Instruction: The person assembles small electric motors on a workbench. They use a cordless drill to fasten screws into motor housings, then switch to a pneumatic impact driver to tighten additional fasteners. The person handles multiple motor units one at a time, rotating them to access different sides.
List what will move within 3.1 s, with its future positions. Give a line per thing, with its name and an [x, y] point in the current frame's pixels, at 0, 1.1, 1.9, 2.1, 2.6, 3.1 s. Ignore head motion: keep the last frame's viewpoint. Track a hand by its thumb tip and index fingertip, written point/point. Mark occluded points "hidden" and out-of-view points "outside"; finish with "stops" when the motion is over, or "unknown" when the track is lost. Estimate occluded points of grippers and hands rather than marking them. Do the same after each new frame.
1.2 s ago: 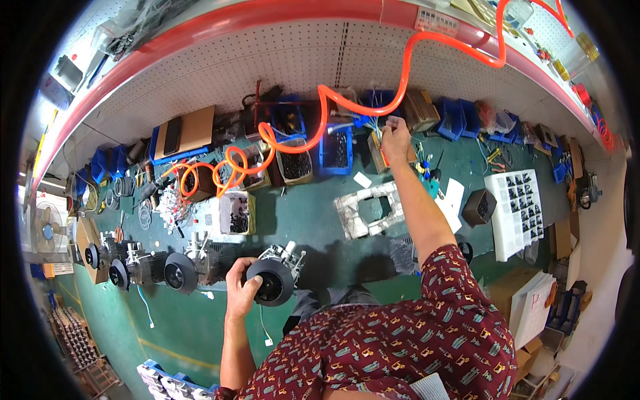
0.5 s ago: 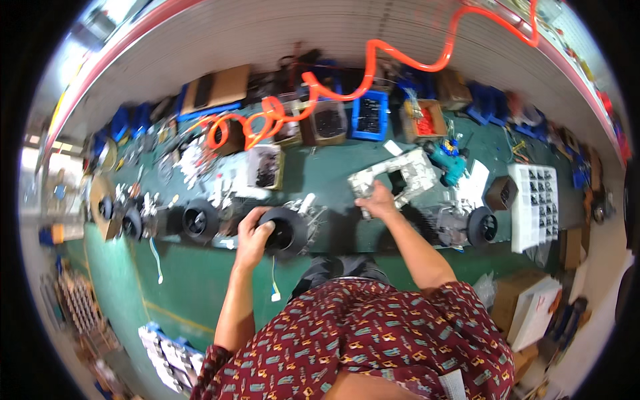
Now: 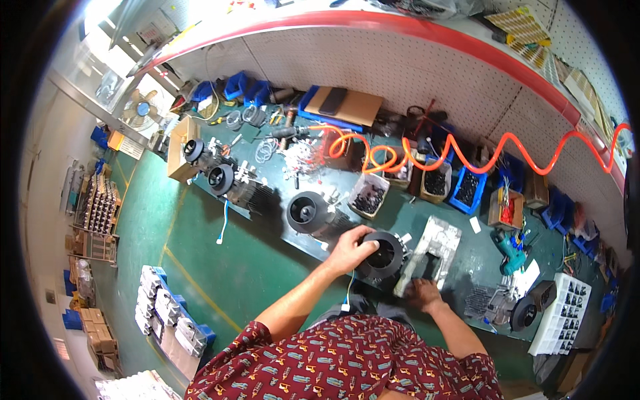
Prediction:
motor unit with black fan: [383, 256] [406, 198] stops
white foam holding fixture: [430, 257] [415, 256] [419, 257] stops
left hand: [374, 244]/[376, 236] [391, 176]/[390, 177] [394, 171]/[389, 168] [398, 169]/[392, 166] [401, 175]/[388, 161] [369, 255]/[370, 254]
right hand: [408, 301]/[413, 283] [398, 298]/[400, 280] [415, 269]/[421, 258] [424, 247]/[435, 231] [414, 241]/[427, 222] [430, 274]/[444, 266]

